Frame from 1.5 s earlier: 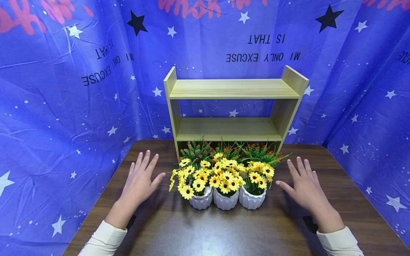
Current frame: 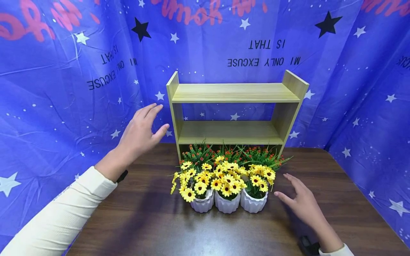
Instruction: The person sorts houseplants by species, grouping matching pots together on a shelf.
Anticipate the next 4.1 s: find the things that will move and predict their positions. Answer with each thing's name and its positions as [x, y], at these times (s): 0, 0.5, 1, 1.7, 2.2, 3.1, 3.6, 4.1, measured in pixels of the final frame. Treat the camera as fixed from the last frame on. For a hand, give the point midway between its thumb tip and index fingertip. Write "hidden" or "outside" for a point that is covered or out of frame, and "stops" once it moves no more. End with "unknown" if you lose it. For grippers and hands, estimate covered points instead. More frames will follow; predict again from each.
yellow daisies in white ribbed pot: [256, 189] [256, 189] [256, 189] [256, 189] [256, 189] [255, 187] [256, 184] [260, 178]
left hand: [164, 116] [169, 88] [175, 107] stops
right hand: [281, 184] [275, 189] [269, 191] [262, 196] [260, 196] [258, 193] [259, 189] [264, 185]

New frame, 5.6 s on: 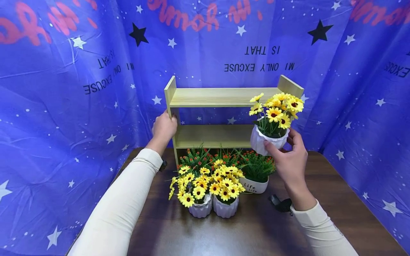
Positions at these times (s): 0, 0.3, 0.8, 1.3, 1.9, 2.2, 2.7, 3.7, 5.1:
yellow daisies in white ribbed pot: [272, 127] [275, 110] [279, 91] [278, 81] [270, 74] [268, 72] stops
right hand: [275, 135] [278, 119] [281, 99] [278, 89] [275, 81] [273, 79] [273, 78] [290, 117] [264, 182]

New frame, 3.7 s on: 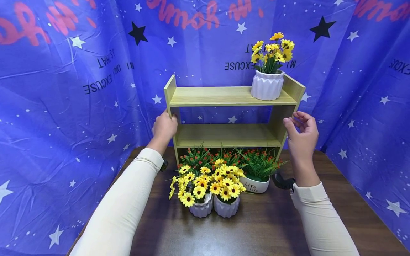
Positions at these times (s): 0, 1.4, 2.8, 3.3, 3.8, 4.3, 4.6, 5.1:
yellow daisies in white ribbed pot: [226, 191] [226, 191] [226, 191] [226, 191] [225, 189] [226, 189] [227, 188] [230, 179]
right hand: [291, 116] [265, 181] [233, 201] [231, 198] [229, 196] [228, 197] [231, 194] [235, 188]

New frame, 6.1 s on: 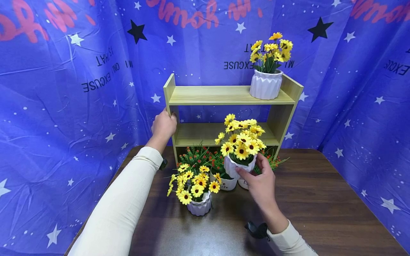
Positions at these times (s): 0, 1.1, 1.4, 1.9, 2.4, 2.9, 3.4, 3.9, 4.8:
yellow daisies in white ribbed pot: [240, 149] [239, 91] [238, 88] [236, 77] [234, 73] [233, 69] stops
right hand: [245, 160] [243, 104] [242, 100] [240, 88] [238, 82] [237, 78] [237, 77] [240, 81] [234, 143]

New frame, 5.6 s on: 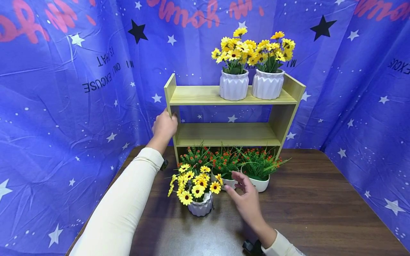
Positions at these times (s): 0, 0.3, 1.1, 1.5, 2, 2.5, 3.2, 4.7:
yellow daisies in white ribbed pot: [197, 190] [197, 190] [197, 190] [193, 191] [190, 191] [192, 188] [202, 173] [208, 106]
right hand: [229, 180] [221, 189] [206, 201] [200, 200] [196, 198] [198, 194] [211, 178] [214, 113]

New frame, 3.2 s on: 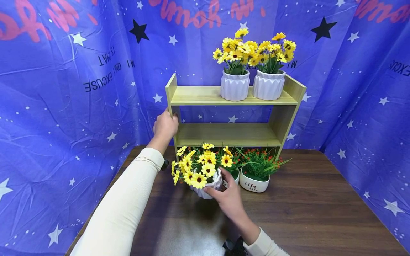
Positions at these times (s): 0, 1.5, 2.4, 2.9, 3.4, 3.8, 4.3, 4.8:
yellow daisies in white ribbed pot: [203, 173] [209, 106] [201, 83] [199, 77] [197, 75] stops
right hand: [211, 178] [215, 113] [207, 88] [206, 82] [203, 82] [202, 80] [206, 79] [215, 100]

